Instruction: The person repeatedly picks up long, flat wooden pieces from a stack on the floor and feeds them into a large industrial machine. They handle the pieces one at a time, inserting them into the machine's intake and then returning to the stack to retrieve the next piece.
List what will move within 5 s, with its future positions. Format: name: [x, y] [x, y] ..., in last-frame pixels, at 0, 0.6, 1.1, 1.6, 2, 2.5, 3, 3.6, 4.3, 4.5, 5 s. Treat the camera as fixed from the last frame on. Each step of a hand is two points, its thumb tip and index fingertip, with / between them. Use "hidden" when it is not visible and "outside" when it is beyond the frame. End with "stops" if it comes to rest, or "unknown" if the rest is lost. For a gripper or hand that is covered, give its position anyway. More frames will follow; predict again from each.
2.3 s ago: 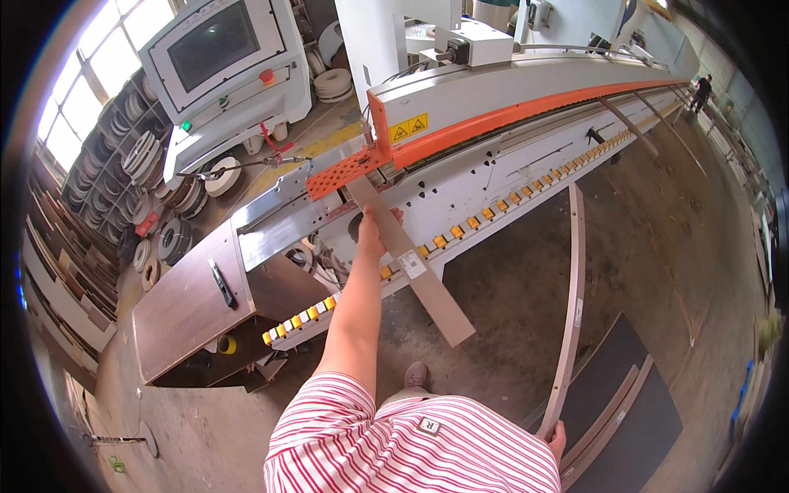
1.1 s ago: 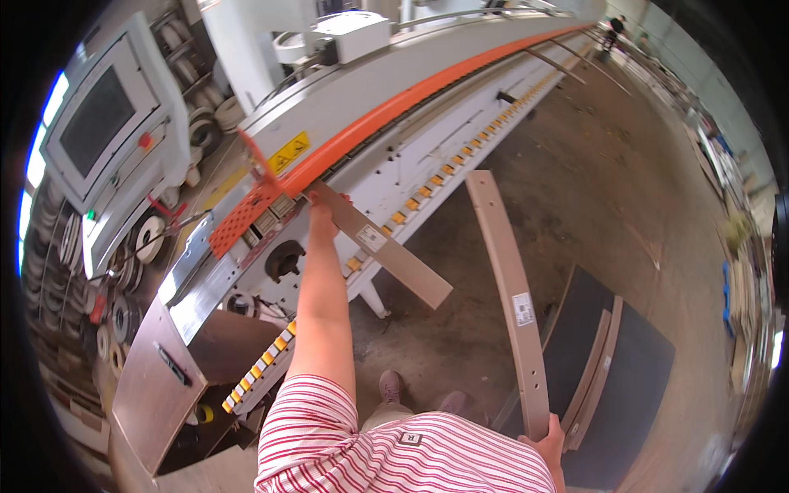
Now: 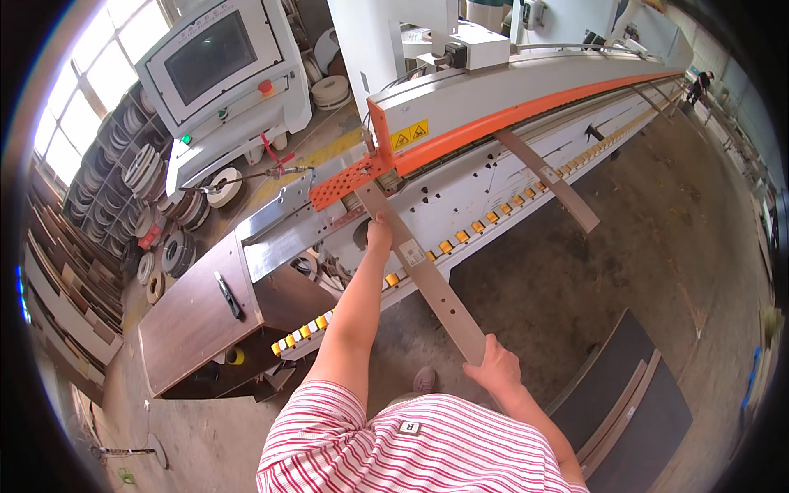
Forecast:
long brown wooden plank: [439, 296] [445, 296] [497, 278] [647, 165] stops
long brown wooden plank: hidden hidden hidden [603, 438] [603, 438] [615, 425] [628, 411] [582, 334] [452, 322] [451, 312] [434, 288]
long brown wooden plank: [626, 415] [626, 415] [626, 415] [626, 415] [626, 415] [627, 421] [640, 412] [568, 315] [514, 316] [509, 287] [478, 243]
left hand: [380, 212]/[384, 224] [386, 209]/[389, 221] [428, 184]/[423, 188] [450, 341]/[455, 323] [426, 368]/[425, 362] [447, 363]/[443, 373] [505, 385]/[496, 386] [551, 321]/[560, 323] [415, 252]/[435, 252] [403, 234]/[424, 235] [384, 215]/[400, 218]
right hand: [468, 366]/[489, 346] [475, 363]/[494, 342] [524, 317]/[544, 290] [528, 430]/[537, 425] [572, 446]/[577, 449] [587, 449]/[597, 451] [589, 446]/[594, 449] [531, 431]/[549, 409] [509, 437]/[531, 418] [510, 420]/[531, 400] [493, 393]/[518, 371]

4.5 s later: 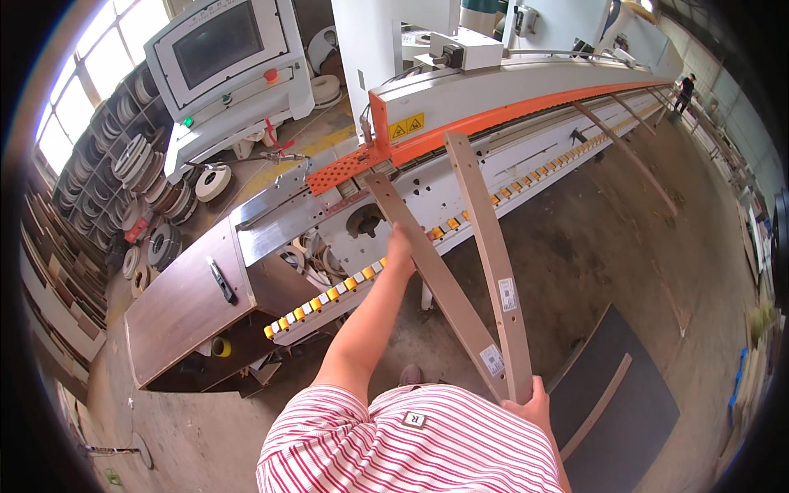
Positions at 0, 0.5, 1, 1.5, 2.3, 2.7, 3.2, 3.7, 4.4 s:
long brown wooden plank: [445, 290] [428, 270] [423, 259] [463, 246] [647, 129] stops
long brown wooden plank: [498, 271] [470, 227] [452, 220] [493, 207] [436, 283] [433, 277] [437, 271] [492, 264] [615, 172]
left hand: [396, 222]/[416, 224] [378, 204]/[393, 207] [371, 196]/[389, 203] [403, 178]/[414, 186] [386, 212]/[381, 223] [377, 200]/[378, 213] [374, 199]/[374, 213] [420, 181]/[412, 181] [402, 369]/[402, 361]
right hand: [504, 401]/[523, 382] [486, 374]/[509, 353] [482, 367]/[503, 345] [520, 335]/[539, 309] [470, 362]/[489, 342] [460, 344]/[479, 325] [462, 342]/[481, 321] [505, 307]/[520, 286] [532, 457]/[539, 459]

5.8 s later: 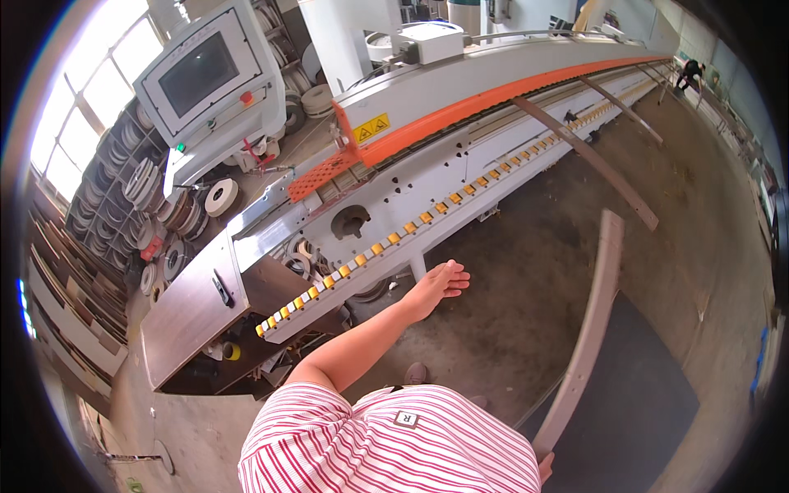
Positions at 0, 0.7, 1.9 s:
long brown wooden plank: [590, 335] [419, 281] [461, 262]
left hand: [450, 262]/[461, 268] [365, 211]/[372, 217] [377, 182]/[378, 183]
right hand: [520, 454]/[543, 450] [457, 370]/[478, 353] [490, 306]/[504, 280]

